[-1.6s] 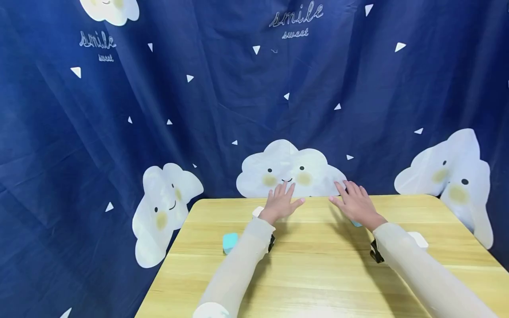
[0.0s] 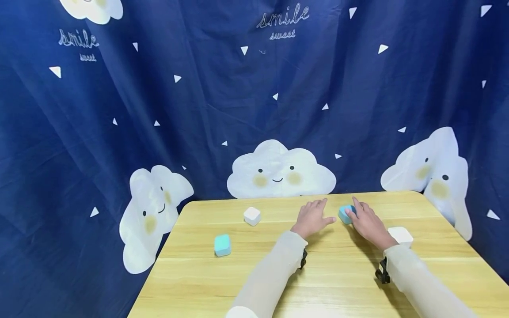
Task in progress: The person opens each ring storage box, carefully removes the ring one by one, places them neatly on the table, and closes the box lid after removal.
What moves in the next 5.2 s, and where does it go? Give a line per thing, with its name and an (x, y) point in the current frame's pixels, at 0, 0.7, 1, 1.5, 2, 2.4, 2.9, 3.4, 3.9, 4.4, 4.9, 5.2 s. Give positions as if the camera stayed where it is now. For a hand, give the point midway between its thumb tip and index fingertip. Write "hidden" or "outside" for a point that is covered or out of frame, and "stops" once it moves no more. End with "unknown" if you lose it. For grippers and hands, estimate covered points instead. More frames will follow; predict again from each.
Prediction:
turquoise ring box: (347, 215) (347, 215) (349, 214) (348, 213) (348, 213) (346, 214) (337, 215) (329, 217) (323, 219) (317, 221) (311, 224) (309, 226)
left hand: (331, 209) (340, 212) (344, 213) (346, 215) (346, 215) (342, 215) (333, 216) (327, 217) (320, 220) (313, 222) (309, 225) (307, 228)
right hand: (350, 203) (355, 208) (355, 210) (355, 212) (353, 213) (350, 214) (343, 216) (335, 217) (328, 219) (321, 221) (316, 225) (314, 226)

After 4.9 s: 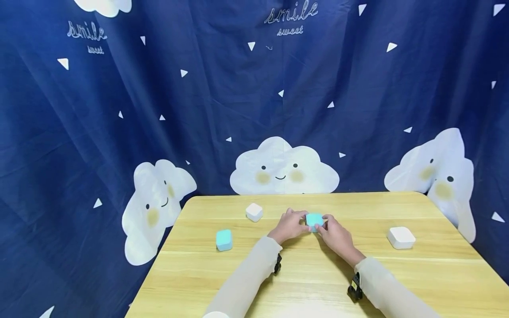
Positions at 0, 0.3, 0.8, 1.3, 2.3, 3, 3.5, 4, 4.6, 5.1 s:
turquoise ring box: (314, 222) (312, 224) (308, 228) (305, 231) (301, 238) stops
left hand: (311, 224) (309, 227) (305, 231) (302, 233) (295, 240) stops
right hand: (319, 223) (316, 225) (312, 229) (309, 234) (305, 236) (301, 238) (302, 237) (305, 235) (306, 234) (308, 232)

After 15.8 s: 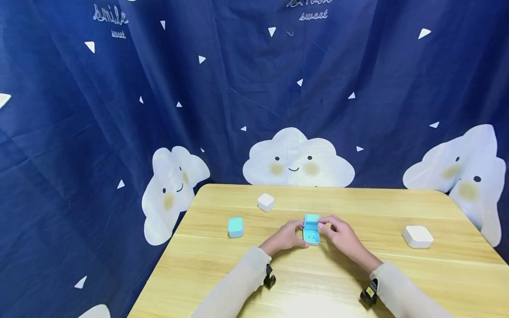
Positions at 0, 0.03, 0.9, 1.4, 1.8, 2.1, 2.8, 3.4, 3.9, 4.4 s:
small silver ring: (312, 236) (312, 236) (311, 236) (312, 235) (311, 235) (312, 233) (314, 240) (311, 256) (309, 259) (310, 260)
right hand: (317, 224) (317, 226) (311, 238) (312, 237) (312, 236) (314, 233) (314, 239) (311, 257) stops

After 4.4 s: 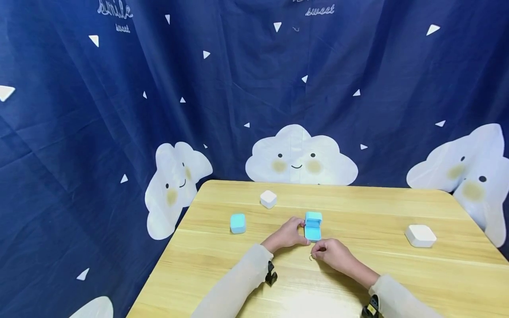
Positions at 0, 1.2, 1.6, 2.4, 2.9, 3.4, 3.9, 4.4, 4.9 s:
right hand: (312, 258) (311, 248) (313, 232) (312, 207) (312, 210) (313, 213) (313, 215) stops

